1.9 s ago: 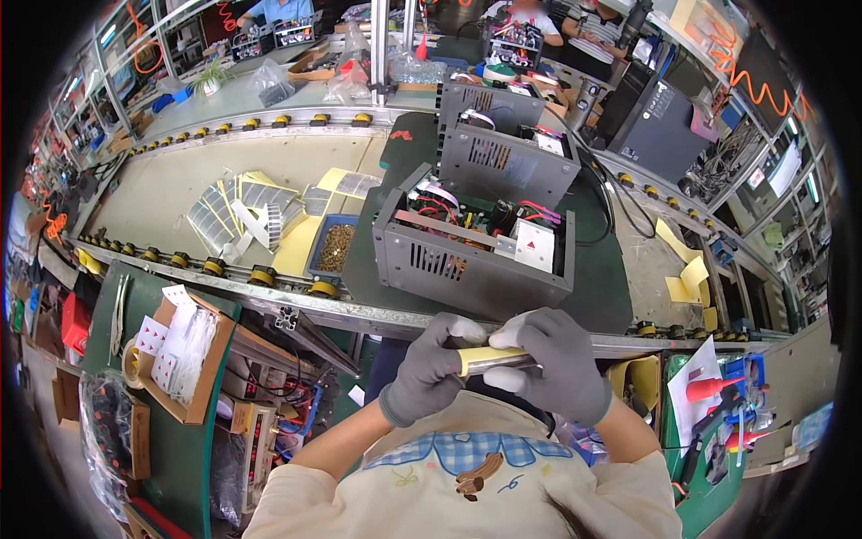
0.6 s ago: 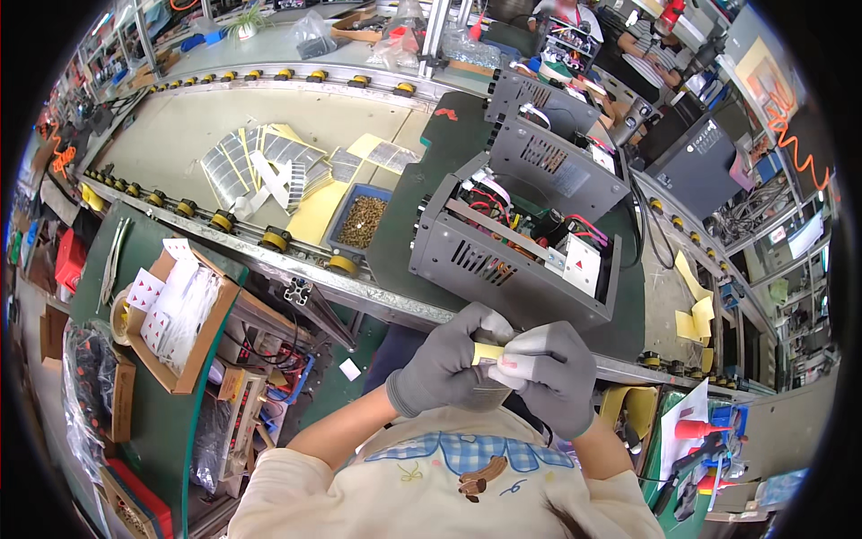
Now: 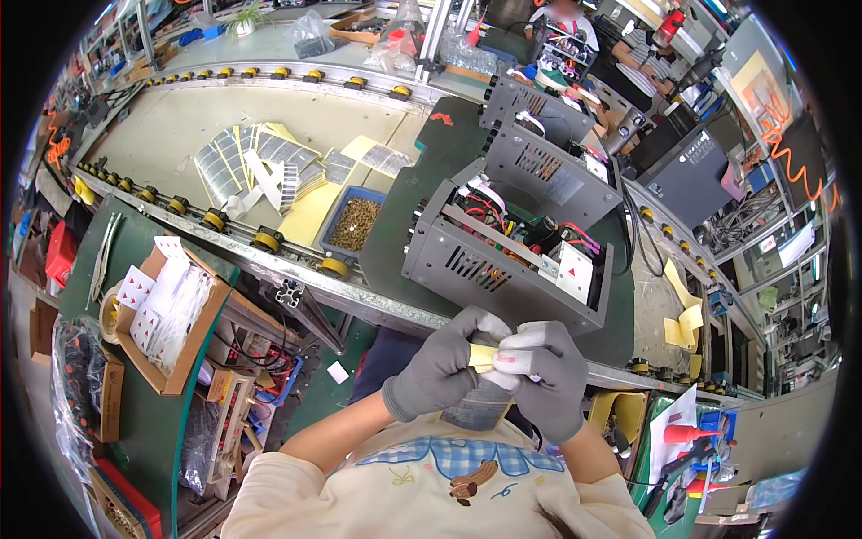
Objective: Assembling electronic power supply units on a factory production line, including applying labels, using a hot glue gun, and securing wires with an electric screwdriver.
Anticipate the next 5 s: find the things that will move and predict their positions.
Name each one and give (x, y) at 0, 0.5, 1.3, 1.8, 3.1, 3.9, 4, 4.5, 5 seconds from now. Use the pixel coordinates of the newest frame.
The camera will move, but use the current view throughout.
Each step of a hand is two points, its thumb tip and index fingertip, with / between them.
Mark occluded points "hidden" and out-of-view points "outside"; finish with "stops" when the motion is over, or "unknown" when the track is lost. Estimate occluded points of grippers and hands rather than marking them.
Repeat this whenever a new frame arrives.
yellow backing sheet with silver labels: (482, 377) (489, 365) (518, 361) (526, 366) (440, 373) (380, 159) stops
silver printed label: hidden (490, 307) (504, 304) (515, 305) (526, 303) hidden hidden hidden hidden
left hand: (497, 372)/(514, 359) (482, 342)/(483, 336) (484, 326)/(500, 320) (496, 329)/(507, 323) (393, 320)/(419, 303) (525, 203)/(549, 187) (528, 227)/(545, 217) (503, 232)/(518, 226) (498, 243)/(504, 241)
right hand: (485, 379)/(496, 359) (507, 325)/(553, 297) (518, 327)/(538, 333) (530, 327)/(550, 333) (546, 374)/(542, 351) (613, 355)/(598, 356) (645, 323)/(633, 318) (536, 274)/(533, 266) (552, 277)/(551, 276)

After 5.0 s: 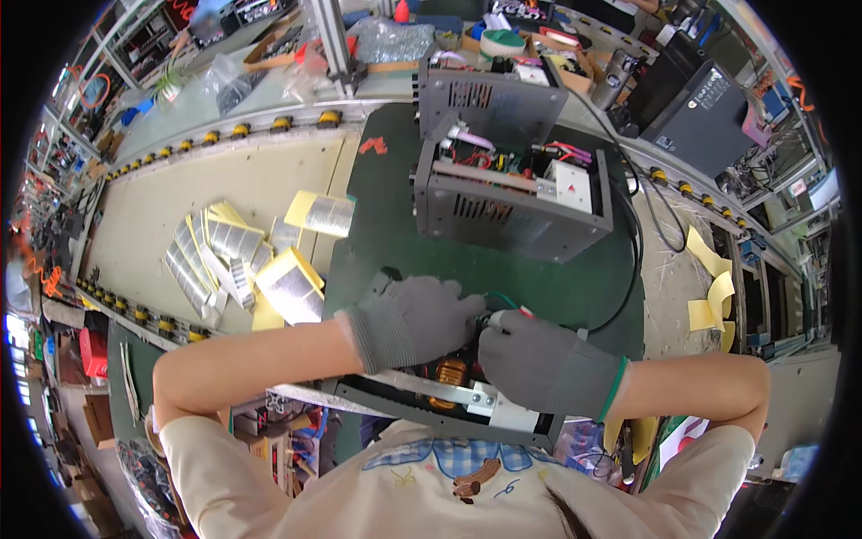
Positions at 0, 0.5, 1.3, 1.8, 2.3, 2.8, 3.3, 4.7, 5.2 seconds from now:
blue hot glue gun: hidden hidden hidden hidden hidden hidden hidden (710, 468) (725, 515)
left hand: (444, 334)/(453, 326) (446, 336)/(459, 328) (508, 156)/(525, 145) (499, 185)/(504, 176) (480, 99)/(491, 89) (464, 167)/(481, 160) (471, 142)/(483, 139) (429, 108)/(426, 106) (721, 518)/(735, 503)
right hand: (509, 370)/(510, 366) (517, 370)/(499, 359) (548, 187)/(542, 187) (547, 196)/(538, 192) (535, 235)/(527, 215) (536, 302)/(518, 275) (509, 154)/(506, 152) (696, 474)/(696, 476) outside/(708, 530)

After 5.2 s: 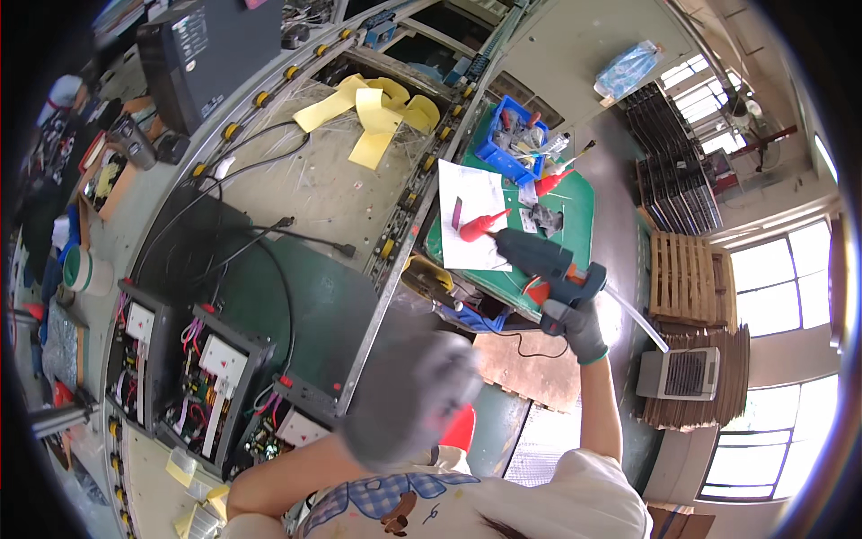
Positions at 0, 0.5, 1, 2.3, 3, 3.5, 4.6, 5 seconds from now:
blue hot glue gun: (550, 265) (253, 370) (142, 356) (134, 307) (137, 320) (131, 322) (222, 353) (247, 339)
left hand: (471, 382)/(473, 361) (283, 472)/(268, 456) (163, 388)/(153, 370) (156, 322)/(154, 322) (184, 496)/(175, 490) (233, 515)/(224, 508) (228, 437)/(203, 422) (243, 364)/(219, 351)
right hand: (550, 309)/(551, 285) (285, 427)/(267, 381) (168, 400)/(160, 369) (157, 338)/(153, 318) (156, 345)/(153, 311) (151, 341)/(147, 310) (255, 388)/(248, 366) (283, 381)/(271, 351)

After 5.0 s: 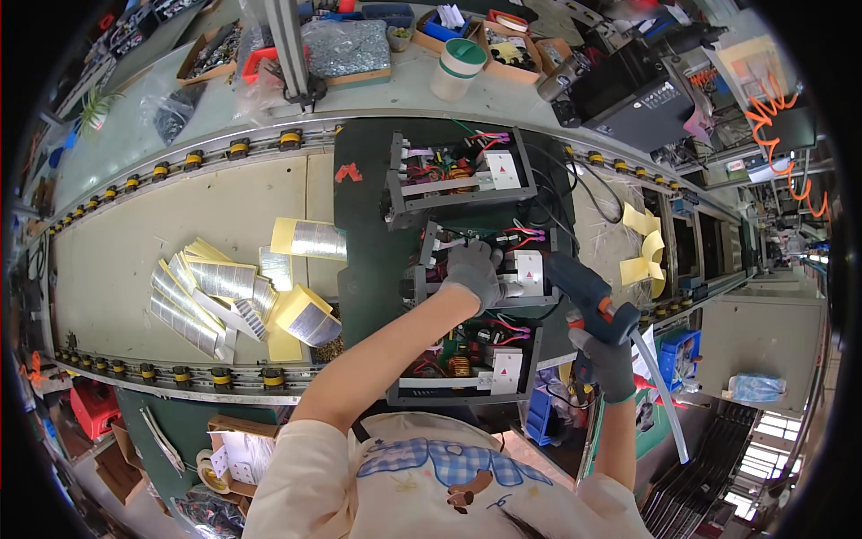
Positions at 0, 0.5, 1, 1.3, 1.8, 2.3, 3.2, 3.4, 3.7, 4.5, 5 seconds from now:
blue hot glue gun: (587, 296) (591, 293) (532, 276) (525, 267) (522, 262) (537, 365) (557, 389) (556, 391) (551, 385) stops
left hand: (518, 287)/(494, 253) (516, 289)/(489, 262) (413, 302)/(410, 274) (372, 350)/(374, 336) (358, 351)/(357, 336) (362, 352)/(362, 338) (491, 387)/(484, 343) (484, 382)/(481, 340) (491, 377)/(479, 344) (500, 370)/(479, 344) (492, 369)/(486, 339)
right hand: (577, 339)/(582, 317) (579, 337)/(585, 314) (529, 314)/(537, 303) (520, 298)/(534, 285) (523, 299)/(537, 286) (533, 410)/(541, 396) (537, 429)/(547, 406) (538, 428)/(545, 412) (535, 421)/(543, 411) (537, 417)/(547, 403) (536, 419)/(547, 399)

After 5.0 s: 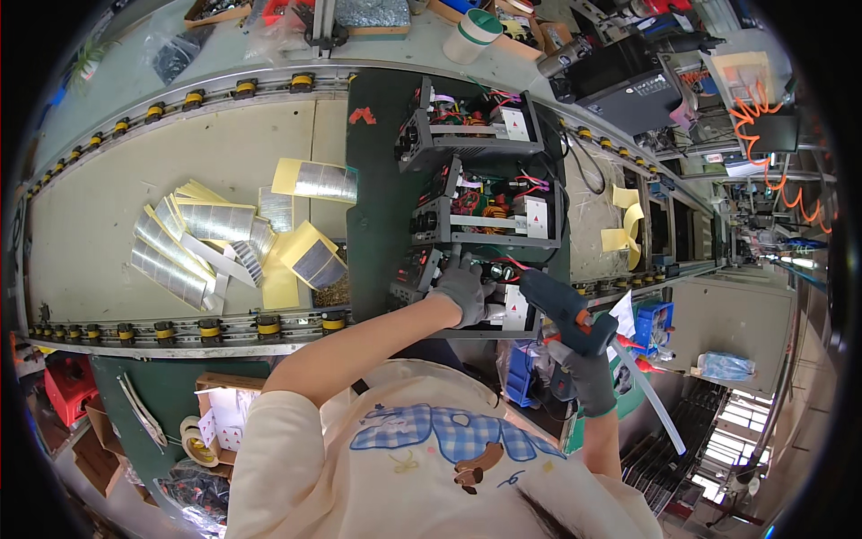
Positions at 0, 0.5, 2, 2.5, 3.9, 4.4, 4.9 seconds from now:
blue hot glue gun: (566, 311) (529, 313) (512, 316) (528, 317) (552, 296) (546, 292) (584, 284)
left hand: (500, 308)/(490, 282) (469, 281)/(467, 267) (588, 365)/(602, 347) (596, 383)/(606, 365) (603, 387)/(624, 374) (588, 371)/(620, 362) (543, 349)/(548, 335)
right hand: (552, 349)/(559, 332) (521, 346)/(530, 337) (514, 350)/(529, 329) (520, 353)/(533, 335) (528, 321)/(538, 315) (524, 326)/(554, 311) (564, 305)/(589, 295)

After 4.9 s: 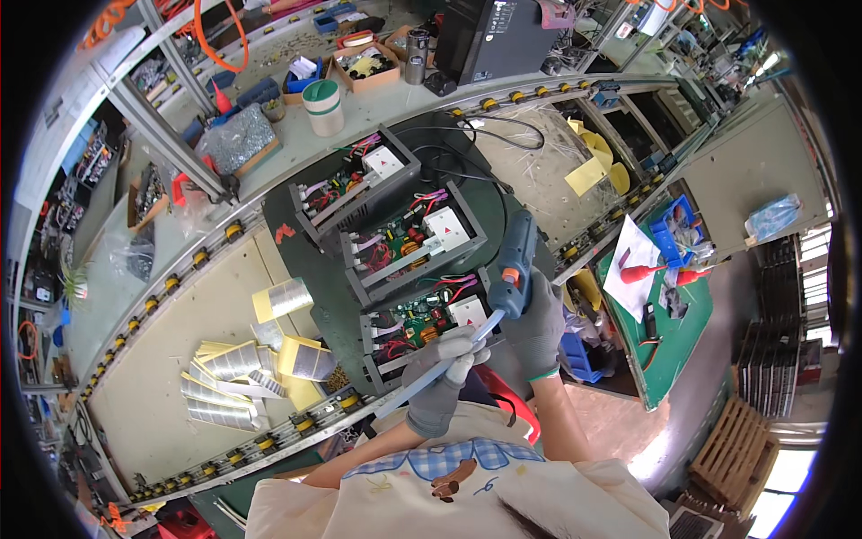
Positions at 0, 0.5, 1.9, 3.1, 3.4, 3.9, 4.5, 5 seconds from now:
blue hot glue gun: (515, 264) (491, 258) (505, 299) (526, 318) (493, 326) (481, 324) (487, 327) (568, 314)
left hand: (467, 361)/(468, 346) (500, 322)/(493, 306) (526, 309)/(517, 277) (482, 382)/(487, 367) (447, 377)/(458, 374) (434, 381)/(448, 377) (433, 383)/(446, 379) (546, 326)/(540, 309)
right hand: (504, 297)/(527, 271) (488, 289)/(499, 265) (582, 303)/(585, 294) (528, 365)/(524, 336) (500, 369)/(504, 355) (485, 359)/(491, 351) (488, 367)/(494, 346) (545, 354)/(555, 343)

